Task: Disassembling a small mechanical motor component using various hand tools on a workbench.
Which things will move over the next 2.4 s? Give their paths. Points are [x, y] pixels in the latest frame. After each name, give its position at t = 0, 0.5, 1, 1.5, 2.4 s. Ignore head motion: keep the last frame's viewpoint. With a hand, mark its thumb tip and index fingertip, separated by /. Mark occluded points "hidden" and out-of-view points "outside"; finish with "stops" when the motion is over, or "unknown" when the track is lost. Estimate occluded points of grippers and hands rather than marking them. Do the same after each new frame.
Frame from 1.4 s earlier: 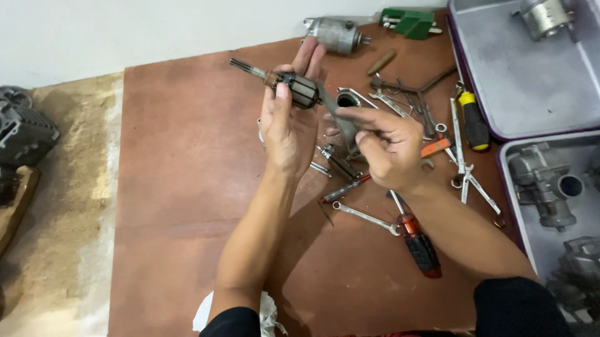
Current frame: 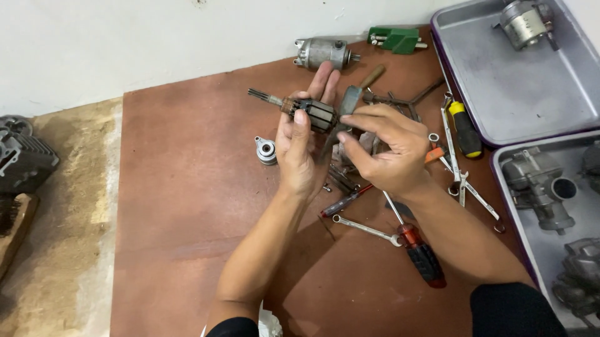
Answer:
gray sandpaper strip: [342, 118] [346, 116] [338, 140] stops
right hand: [343, 137]/[346, 119] [341, 127]/[344, 118] [344, 138]/[352, 130] stops

